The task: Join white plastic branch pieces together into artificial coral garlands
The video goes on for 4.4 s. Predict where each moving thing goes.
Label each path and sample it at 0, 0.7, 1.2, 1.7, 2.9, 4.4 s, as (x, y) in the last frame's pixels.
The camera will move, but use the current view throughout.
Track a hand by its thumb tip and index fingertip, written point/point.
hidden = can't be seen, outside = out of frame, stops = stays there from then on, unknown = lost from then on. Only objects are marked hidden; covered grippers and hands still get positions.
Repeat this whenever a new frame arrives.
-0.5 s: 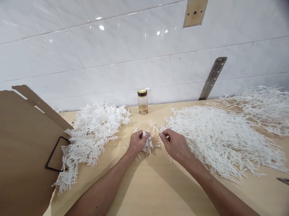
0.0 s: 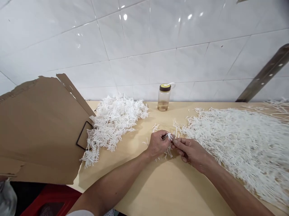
left hand: (171, 138)/(172, 141) (167, 132)/(160, 139) (166, 137)/(171, 135) (174, 139)/(174, 138) (177, 137)/(169, 138) (178, 139)/(170, 144)
right hand: (172, 139)/(175, 148) (169, 149)/(172, 154) (180, 136)/(181, 140) (177, 137)/(179, 141) (179, 139)/(180, 142) (180, 139)/(178, 142)

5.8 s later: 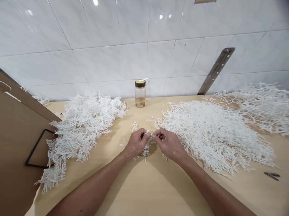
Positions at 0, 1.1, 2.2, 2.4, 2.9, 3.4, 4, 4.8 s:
white plastic coral branch sprig: (147, 143) (148, 143) (143, 140) (143, 141) (144, 142) (140, 136) (144, 140) (143, 139)
left hand: (151, 134)/(146, 139) (150, 134)/(145, 140) (145, 130)/(142, 137) (148, 131)/(143, 138) (149, 132)/(144, 138) (144, 129)/(140, 135) (147, 128)/(141, 137) (150, 134)/(144, 137)
right hand: (154, 136)/(154, 138) (152, 136)/(153, 139) (156, 133)/(157, 135) (161, 130)/(161, 130) (150, 137)/(149, 138) (144, 145)/(144, 151) (160, 131)/(158, 128) (152, 133)/(152, 137)

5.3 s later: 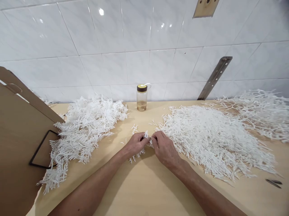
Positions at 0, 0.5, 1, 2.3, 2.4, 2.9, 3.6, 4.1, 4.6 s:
white plastic coral branch sprig: (145, 142) (145, 142) (146, 143) (144, 138) (143, 138) (145, 144) (135, 137) (142, 136) (144, 137)
left hand: (152, 138)/(147, 144) (153, 138)/(149, 143) (154, 138)/(148, 143) (144, 129)/(142, 135) (144, 129)/(143, 136) (150, 134)/(146, 142) (141, 126)/(138, 134) (142, 126)/(143, 134) (142, 125)/(148, 134)
right hand: (153, 138)/(153, 141) (167, 130)/(165, 127) (153, 140)/(155, 145) (161, 136)/(160, 138) (161, 137)/(159, 137) (152, 141)/(150, 141) (145, 150)/(144, 155) (160, 136)/(158, 137) (149, 142)/(148, 140)

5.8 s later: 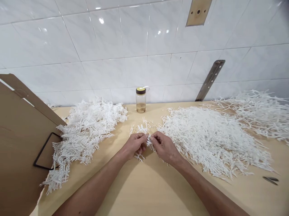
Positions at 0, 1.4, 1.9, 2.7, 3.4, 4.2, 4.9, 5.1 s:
left hand: (150, 133)/(147, 143) (151, 138)/(145, 142) (150, 137)/(145, 141) (154, 141)/(146, 145) (152, 137)/(145, 142) (155, 139)/(147, 143) (151, 136)/(146, 140) (152, 135)/(146, 140)
right hand: (151, 137)/(153, 142) (154, 141)/(155, 144) (151, 139)/(149, 139) (157, 140)/(155, 143) (170, 130)/(167, 130) (156, 141)/(156, 144) (164, 132)/(164, 131) (152, 140)/(150, 140)

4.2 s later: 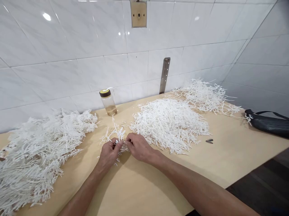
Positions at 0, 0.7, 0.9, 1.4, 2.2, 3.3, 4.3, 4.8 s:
white plastic coral branch sprig: (119, 137) (114, 140) (114, 139) (115, 139) (108, 137) (115, 139) (107, 137) (114, 138)
left hand: (124, 141)/(119, 148) (119, 139)/(116, 146) (119, 139)/(116, 145) (119, 139)/(116, 145) (113, 136)/(112, 142) (122, 141)/(119, 148) (114, 137)/(112, 145) (121, 141)/(119, 148)
right hand: (128, 142)/(128, 146) (133, 131)/(133, 130) (121, 143)/(121, 143) (121, 142)/(125, 147) (125, 143)/(127, 147) (123, 146)/(125, 149) (131, 135)/(132, 136) (123, 146)/(122, 146)

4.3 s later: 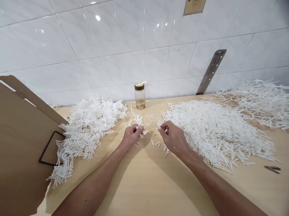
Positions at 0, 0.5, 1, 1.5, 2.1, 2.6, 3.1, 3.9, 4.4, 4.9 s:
white plastic coral branch sprig: (138, 125) (144, 128) (143, 128) (136, 124) (144, 128) (144, 129) (146, 130) (146, 130) (144, 129) (144, 129)
left hand: (144, 126)/(141, 133) (151, 131)/(146, 138) (149, 131)/(146, 138) (142, 126)/(139, 133) (147, 128)/(152, 127) (149, 129)/(146, 137) (152, 132)/(146, 138) (149, 130)/(144, 136) stops
right hand: (161, 129)/(161, 130) (151, 137)/(150, 137) (152, 138)/(152, 141) (151, 142)/(152, 145) (158, 129)/(158, 131) (151, 137)/(152, 135) (154, 133)/(155, 138) (155, 128)/(155, 132) (152, 133)/(152, 133) (154, 132)/(153, 136)

